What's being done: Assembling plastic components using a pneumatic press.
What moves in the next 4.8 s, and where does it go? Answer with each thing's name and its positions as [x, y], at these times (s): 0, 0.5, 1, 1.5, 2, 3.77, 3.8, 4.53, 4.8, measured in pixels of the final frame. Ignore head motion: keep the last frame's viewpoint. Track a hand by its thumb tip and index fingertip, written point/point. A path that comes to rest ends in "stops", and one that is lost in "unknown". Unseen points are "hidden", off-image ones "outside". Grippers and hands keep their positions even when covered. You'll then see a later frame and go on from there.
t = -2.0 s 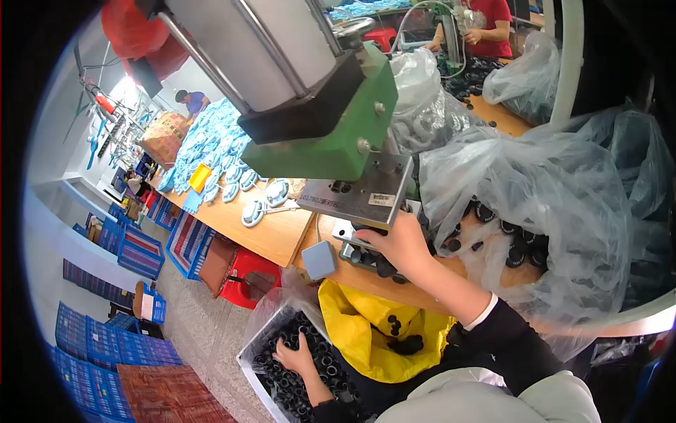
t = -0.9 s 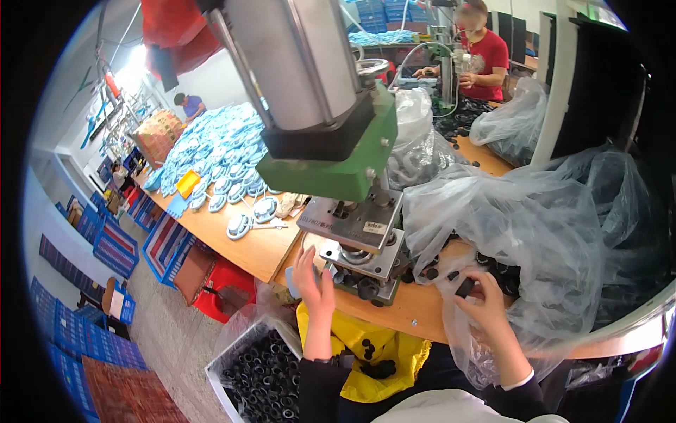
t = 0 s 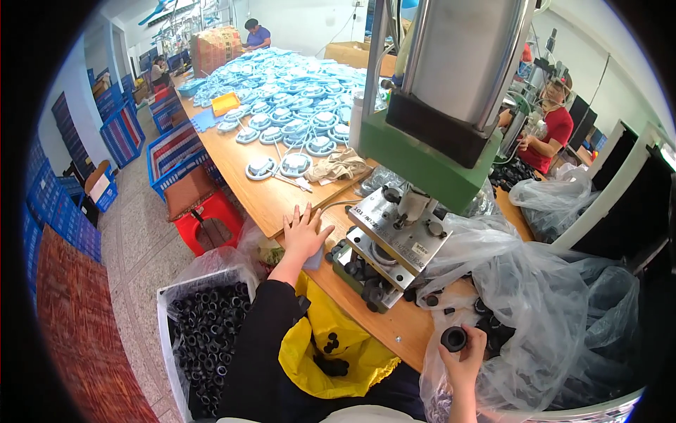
black plastic cap: [383, 254] [384, 243] [351, 270] hidden hidden hidden hidden hidden hidden
black plastic cap: [454, 338] [458, 338] [425, 305] [379, 240] [371, 237] hidden hidden hidden hidden
black plastic cap: hidden hidden hidden hidden [442, 289] [388, 249] [388, 249] [385, 247] [383, 246]
black plastic cap: hidden hidden hidden hidden hidden hidden hidden [456, 309] [465, 339]
left hand: [332, 228]/[318, 209] [390, 260]/[375, 219] [366, 265]/[349, 254] [250, 298]/[224, 290] [319, 245]/[312, 226] [290, 263]/[280, 246] [302, 253]/[295, 236] [324, 256]/[323, 236] [396, 241]/[384, 212]
right hand: [441, 349]/[464, 327] [447, 352]/[470, 330] [419, 325]/[440, 299] [377, 252]/[393, 235] [436, 290]/[446, 280] [387, 273]/[406, 257] [393, 280]/[413, 264] [446, 312]/[472, 297] [454, 350]/[475, 331]

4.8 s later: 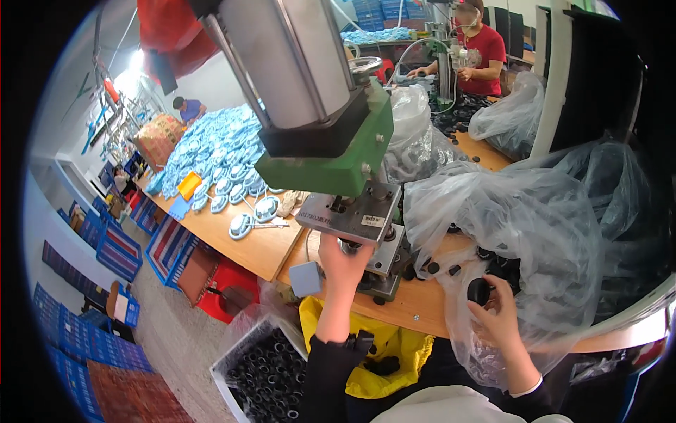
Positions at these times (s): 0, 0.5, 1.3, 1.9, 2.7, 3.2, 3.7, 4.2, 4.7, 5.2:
black plastic cap: [350, 246] [300, 319] hidden hidden hidden hidden hidden hidden hidden hidden
black plastic cap: [478, 291] [371, 253] [353, 245] [353, 245] hidden hidden hidden hidden hidden hidden
black plastic cap: hidden hidden [422, 257] [473, 284] [365, 250] [338, 253] [328, 275] [316, 300] [303, 327] hidden
black plastic cap: hidden hidden hidden hidden hidden hidden [486, 287] [481, 292] [367, 255] [353, 252]
left hand: [364, 235]/[341, 216] [310, 309]/[295, 307] [315, 268]/[307, 258] [355, 260]/[320, 232] [281, 362]/[253, 377] [312, 276]/[299, 263] [315, 276]/[302, 261] [358, 229]/[343, 216] [313, 318]/[295, 315] [305, 286]/[287, 274]
right hand: [470, 307]/[484, 279] [369, 274]/[379, 240] [423, 264]/[427, 246] [461, 301]/[476, 272] [361, 263]/[369, 236] [425, 295]/[439, 270] [477, 297]/[486, 289] [477, 305]/[490, 279] [366, 267]/[377, 237] [374, 279]/[389, 250]

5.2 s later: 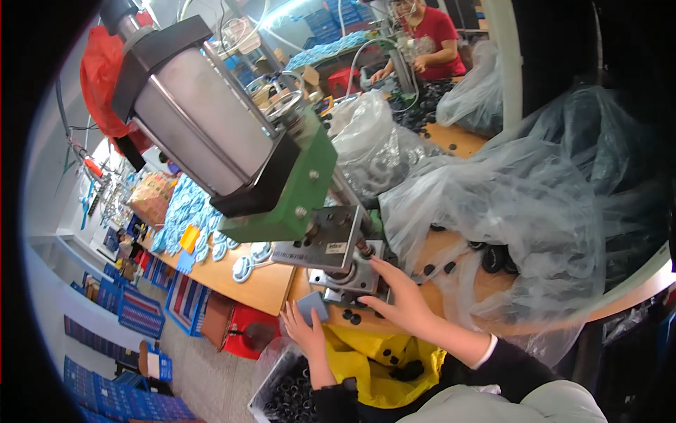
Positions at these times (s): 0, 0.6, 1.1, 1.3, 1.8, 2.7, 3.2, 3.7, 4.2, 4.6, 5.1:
black plastic cap: [338, 272] [338, 272] [338, 272] [334, 283] [326, 307] hidden hidden hidden hidden hidden hidden
black plastic cap: hidden hidden [479, 298] [480, 295] [373, 275] [340, 274] [340, 274] [343, 268] hidden hidden hidden
black plastic cap: hidden hidden hidden hidden hidden hidden [437, 244] [422, 297] [341, 267] [336, 273] [336, 273]
left hand: [313, 311]/[294, 303] [327, 300]/[309, 291] [330, 284]/[301, 267] [346, 245]/[330, 241] [337, 294]/[318, 292] [318, 298]/[313, 290] [329, 295]/[308, 284] [355, 255]/[335, 250] [300, 384]/[283, 397] [320, 296]/[303, 285] [317, 294]/[302, 283]
right hand: [366, 297]/[375, 265] [425, 241]/[425, 231] [470, 316]/[478, 286] [472, 313]/[480, 280] [366, 297]/[374, 261] [435, 236]/[436, 231] [435, 247]/[439, 229] [429, 311]/[431, 274] [341, 276]/[345, 260] [427, 267]/[432, 250] [439, 248]/[441, 241]

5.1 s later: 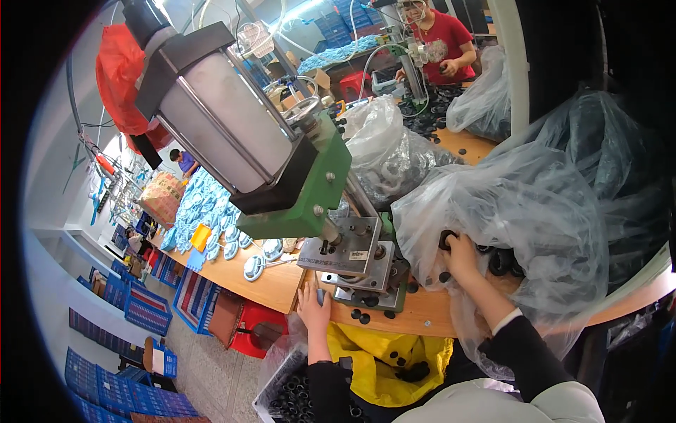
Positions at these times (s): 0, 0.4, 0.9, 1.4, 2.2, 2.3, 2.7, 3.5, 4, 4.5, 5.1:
black plastic cap: [350, 277] [350, 277] [350, 277] [350, 277] [326, 342] [314, 377] hidden hidden hidden hidden hidden
black plastic cap: [448, 240] [476, 284] [463, 300] [464, 296] [372, 267] [364, 263] [355, 270] [355, 270] [357, 265] hidden hidden
black plastic cap: hidden hidden hidden hidden hidden hidden hidden [506, 266] [449, 285] [375, 259] [358, 269]
left hand: [328, 294]/[313, 283] [328, 299]/[310, 286] [332, 292]/[316, 280] [336, 289]/[310, 277] [333, 330]/[317, 331] [322, 370]/[303, 376] [332, 308]/[311, 302] [336, 299]/[310, 283] [365, 260]/[343, 254] [324, 395]/[302, 409] [332, 300]/[319, 287]
right hand: [447, 251]/[449, 244] [474, 300]/[484, 277] [465, 318]/[468, 287] [465, 312]/[470, 280] [381, 282]/[380, 254] [366, 277]/[368, 253] [394, 304]/[398, 276] [490, 283]/[506, 259] [439, 303]/[443, 273] [357, 272]/[366, 256] [491, 273]/[498, 254]

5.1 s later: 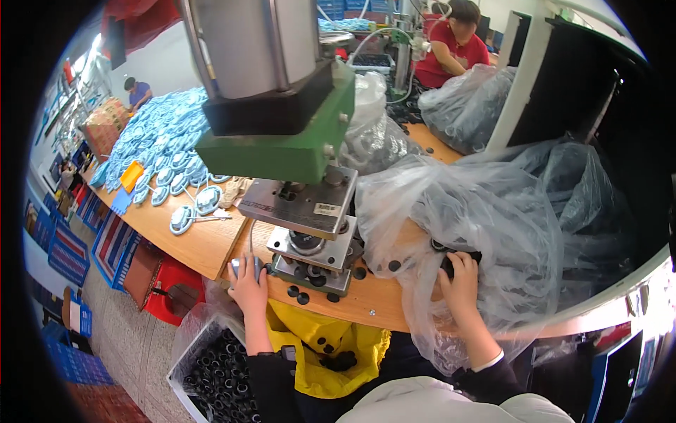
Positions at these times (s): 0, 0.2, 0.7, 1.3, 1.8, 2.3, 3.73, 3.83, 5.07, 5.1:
black plastic cap: [305, 239] [305, 239] [305, 239] [269, 289] hidden hidden hidden hidden hidden hidden
black plastic cap: [451, 264] [453, 265] [447, 267] [322, 246] [313, 239] [313, 239] hidden hidden hidden hidden
black plastic cap: hidden hidden hidden hidden hidden [465, 254] [423, 253] [408, 253] [310, 243] [310, 243]
left hand: [264, 273]/[251, 257] [265, 273]/[251, 256] [311, 241]/[289, 217] [281, 279]/[259, 274] [260, 290]/[236, 278] [273, 261]/[268, 250] [224, 354]/[206, 361] [232, 325]/[215, 324] [263, 264]/[252, 253] [260, 265]/[249, 253]
right hand: [441, 274]/[451, 256] [442, 277]/[450, 268] [441, 281]/[454, 263] [322, 263]/[331, 229] [323, 274]/[341, 226] [460, 267]/[465, 245] [413, 282]/[420, 249] [401, 285]/[405, 250] [434, 290]/[444, 267] [436, 293]/[445, 271]

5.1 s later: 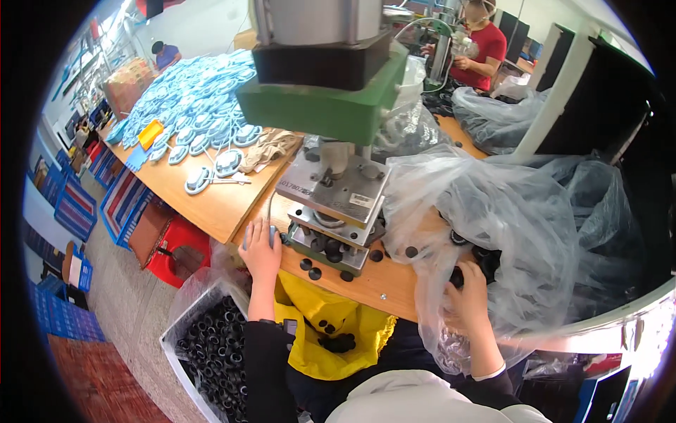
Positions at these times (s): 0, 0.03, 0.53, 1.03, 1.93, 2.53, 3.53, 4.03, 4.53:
black plastic cap: [330, 219] [330, 219] [323, 204] [251, 311] hidden hidden hidden hidden hidden
black plastic cap: [457, 276] [455, 278] [463, 270] [344, 224] [361, 193] hidden hidden hidden hidden
black plastic cap: hidden hidden hidden hidden [487, 255] [489, 255] [492, 265] [467, 275] [345, 330]
white bin of black rings: [214, 354] [214, 354] [214, 354] [214, 354] [214, 354] [221, 372] [228, 368] stops
left hand: [277, 235]/[267, 221] [274, 235]/[264, 221] [350, 202]/[334, 181] [260, 300]/[243, 300] [286, 228]/[276, 217] [247, 287]/[243, 282] [250, 303]/[251, 303] [289, 318]/[261, 306] [252, 330]/[230, 314]
right hand: [447, 284]/[460, 263] [448, 288]/[460, 267] [454, 281]/[476, 258] [341, 242]/[356, 210] [487, 254]/[497, 239] [482, 266]/[498, 236] [493, 265]/[504, 250] [458, 288]/[469, 263] [342, 337]/[342, 323]

